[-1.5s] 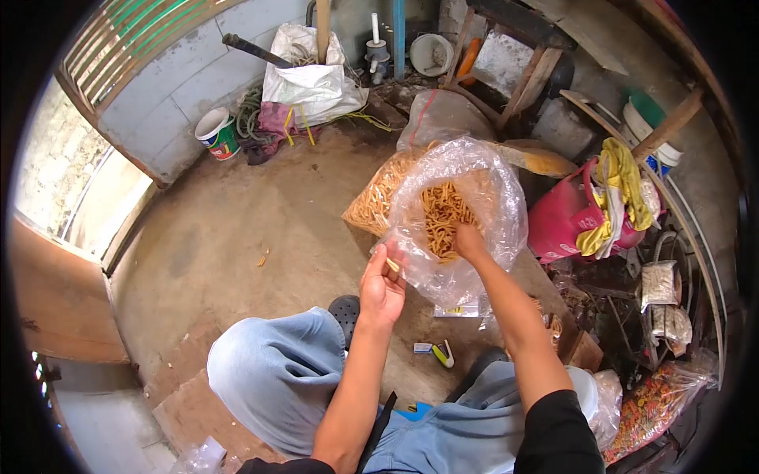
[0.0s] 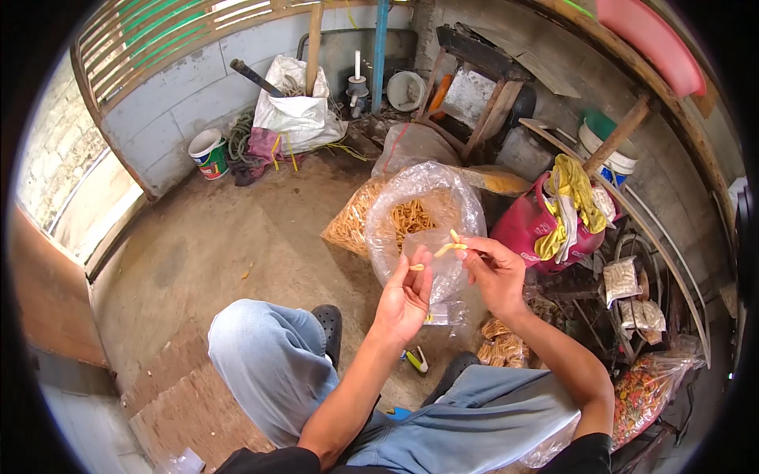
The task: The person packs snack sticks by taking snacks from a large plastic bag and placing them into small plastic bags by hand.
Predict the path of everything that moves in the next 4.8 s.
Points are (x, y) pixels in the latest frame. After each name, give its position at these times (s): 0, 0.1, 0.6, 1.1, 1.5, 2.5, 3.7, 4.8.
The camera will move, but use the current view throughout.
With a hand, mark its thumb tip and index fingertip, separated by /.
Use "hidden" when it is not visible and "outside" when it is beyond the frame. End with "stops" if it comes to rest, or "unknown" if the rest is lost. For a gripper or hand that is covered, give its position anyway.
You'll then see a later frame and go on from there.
small clear plastic bag: (425, 254) (425, 254) (423, 255) (429, 257) (425, 257) (369, 264) (408, 266) (417, 312)
bent yellow snack stick: (449, 248) (445, 249) (420, 264) (428, 268) (420, 267) hidden hidden hidden
short yellow snack stick: (455, 236) (450, 238) (451, 243) (445, 255) (418, 262) hidden hidden hidden
long yellow snack stick: hidden hidden hidden hidden hidden hidden (451, 276) (431, 303)
left hand: (401, 258)/(412, 254) (402, 260)/(414, 257) (397, 259)/(411, 255) (405, 260)/(422, 254) (399, 259)/(412, 257) (355, 257)/(362, 255) (383, 257)/(395, 250) (394, 311)/(404, 303)
right hand: (462, 254)/(462, 241) (458, 256)/(458, 243) (461, 255)/(459, 243) (459, 261)/(458, 248) (453, 273)/(448, 262) (428, 252)/(425, 251) (477, 282)/(474, 274) (456, 316)/(460, 305)

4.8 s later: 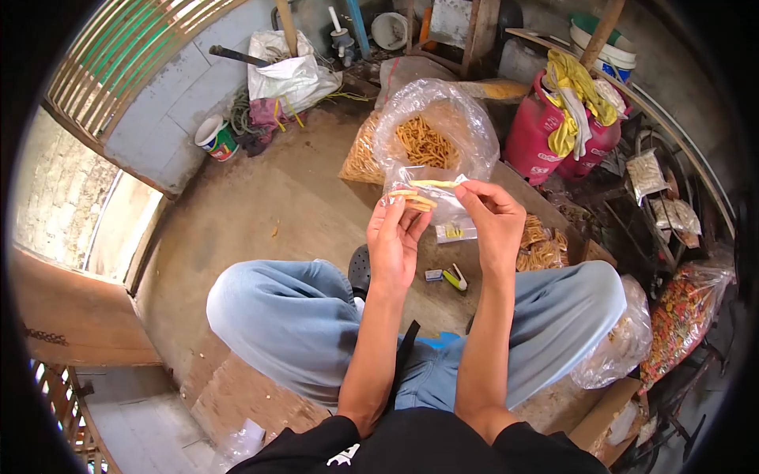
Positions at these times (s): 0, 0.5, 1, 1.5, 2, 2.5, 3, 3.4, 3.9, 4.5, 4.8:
small clear plastic bag: (421, 196) (450, 200) (448, 190) (432, 188) (429, 190) (409, 204) (413, 206) (430, 204) (423, 197) (414, 186) (417, 182)
long yellow snack stick: (433, 184) (457, 192) (454, 187) (430, 181) (427, 183) (405, 198) (410, 201) (425, 199) (419, 191) (407, 179) hidden
yellow snack stick: hidden hidden hidden hidden hidden hidden hidden hidden (434, 142) (454, 170) (430, 173)
left hand: (398, 199)/(406, 190) (439, 196)/(443, 190) (421, 179)/(436, 173) (415, 181)/(426, 178) (409, 184)/(419, 181) (394, 196)/(398, 195) (398, 198)/(403, 194) (415, 195)/(420, 192) (403, 191)/(412, 184) (390, 183)/(398, 172) (394, 181)/(404, 172)
right hand: (462, 192)/(463, 181) (478, 204)/(482, 196) (478, 196)/(479, 187) (457, 192)/(453, 182) (452, 201)/(455, 189) (478, 177)/(474, 175) (437, 163)/(438, 159) (420, 147)/(418, 144) (443, 137)/(442, 136) (472, 167)/(475, 163) (447, 175)/(453, 171)

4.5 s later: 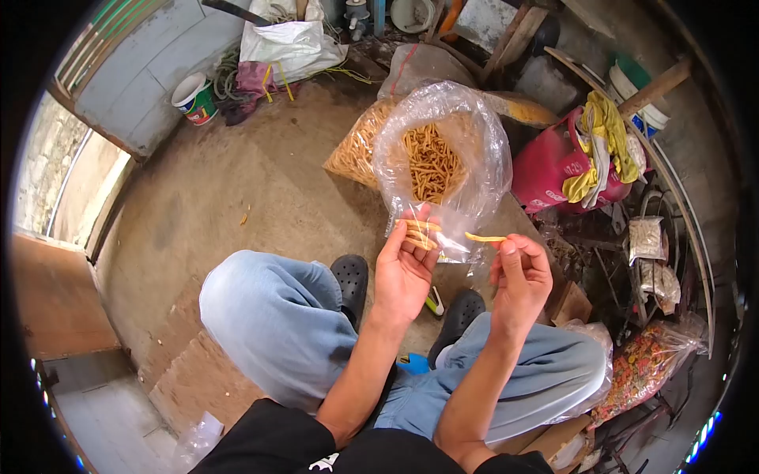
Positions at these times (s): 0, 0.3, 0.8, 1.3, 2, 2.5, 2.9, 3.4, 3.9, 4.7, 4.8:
small clear plastic bag: (427, 235) (435, 237) (421, 236) (432, 233) (435, 233) (425, 235) (418, 234) (397, 235) (393, 226) (404, 223) (415, 228)
yellow snack stick: (485, 238) (454, 231) (426, 234) hidden hidden hidden hidden hidden hidden hidden hidden
left hand: (398, 225)/(411, 212) (405, 227)/(419, 214) (401, 226)/(411, 211) (412, 230)/(416, 212) (425, 228)/(432, 213) (407, 227)/(417, 212) (412, 226)/(417, 212) (386, 223)/(388, 219) (379, 217)/(384, 213) (386, 219)/(390, 206) (398, 224)/(404, 209)
right hand: (509, 242)/(512, 236) (477, 243)/(482, 236) (443, 252)/(449, 239) (456, 246)/(459, 238) (458, 244)/(458, 237) (446, 252)/(447, 237) (441, 253)/(441, 241) (457, 186)/(453, 186) (419, 191)/(427, 189) (492, 257)/(491, 247) (498, 261)/(498, 250)

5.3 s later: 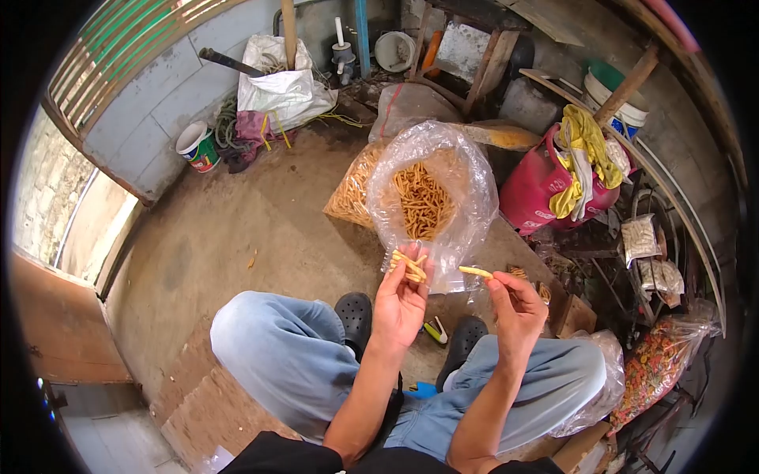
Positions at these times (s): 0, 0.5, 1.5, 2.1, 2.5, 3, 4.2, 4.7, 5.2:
small clear plastic bag: (416, 267) (423, 266) (424, 269) (385, 262) (382, 255) (384, 256) (420, 273) (425, 275) (404, 269)
yellow snack stick: (476, 271) (441, 260) (421, 260) hidden hidden hidden hidden hidden hidden
yellow snack stick: hidden hidden hidden hidden hidden (429, 207) (427, 264) (424, 262) hidden
left hand: (399, 263)/(405, 247) (409, 265)/(411, 248) (421, 268)/(423, 256) (373, 255)/(379, 251) (375, 250)/(376, 243) (365, 245)/(374, 239) (411, 263)/(415, 251) (411, 261)/(417, 250) (396, 257)/(401, 252)
right hand: (492, 284)/(496, 274) (457, 276)/(461, 269) (445, 276)/(445, 267) (460, 227)/(458, 223) (411, 219)/(413, 216) (439, 216)/(437, 216) (446, 280)/(452, 273) (438, 282)/(442, 268) (445, 278)/(444, 270)

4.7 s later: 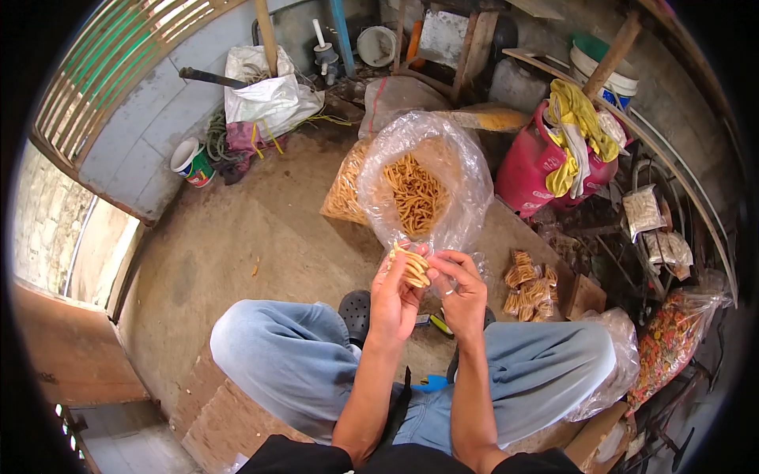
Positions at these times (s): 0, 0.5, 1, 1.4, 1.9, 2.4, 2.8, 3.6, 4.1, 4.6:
small clear plastic bag: (415, 268) (395, 263) (376, 258) (374, 257) (372, 256) (379, 258) (400, 263) (406, 264) (373, 268) (376, 258)
yellow snack stick: hidden hidden hidden hidden hidden (442, 259) (416, 255) (405, 252) hidden hidden
left hand: (399, 256)/(406, 243) (386, 253)/(392, 247) (362, 249)/(367, 244) unknown
right hand: (430, 274)/(433, 259) (437, 270)/(436, 261) (420, 214)/(418, 207) (406, 211)/(402, 209) (419, 199)/(418, 197) (464, 261)/(466, 254) (440, 269)/(445, 258) (430, 268)/(430, 259) (465, 208)/(460, 209) (422, 217)/(419, 215)

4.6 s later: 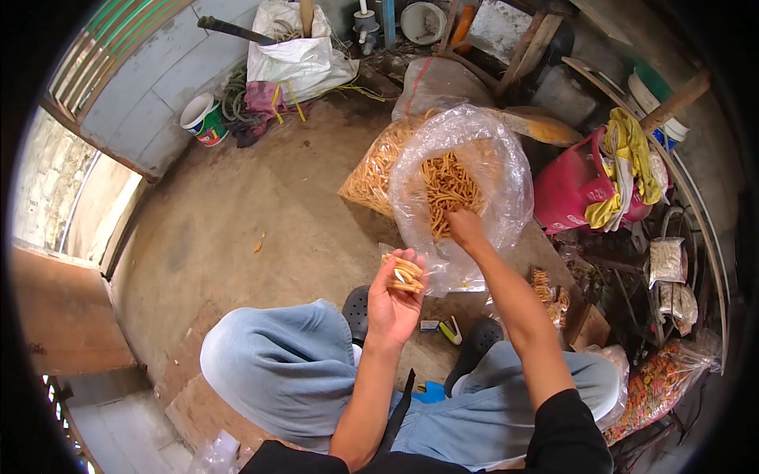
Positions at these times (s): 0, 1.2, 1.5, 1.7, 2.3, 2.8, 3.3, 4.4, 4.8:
small clear plastic bag: (407, 274) (446, 290) (454, 295) (463, 298) (460, 299) (415, 279) (408, 272) (423, 284) (428, 285)
yellow snack stick: hidden (483, 288) (460, 279) (469, 284) hidden hidden hidden hidden hidden
curved yellow snack stick: hidden hidden hidden hidden hidden hidden hidden (478, 287) (438, 283)
left hand: (390, 261)/(397, 253) (436, 284)/(439, 261) (450, 293)/(452, 268) (459, 299)/(464, 274) (455, 295)/(467, 283) (399, 267)/(410, 259) (373, 264)/(401, 249) (387, 276)/(415, 256) (395, 279)/(420, 256)
right hand: (453, 221)/(449, 217) (495, 308)/(502, 295) (486, 305)/(493, 299) (488, 303)/(499, 294) (489, 303)/(490, 289) (486, 230)/(483, 225) (456, 213)/(456, 209) (505, 306)/(500, 302) (462, 302)/(460, 295)

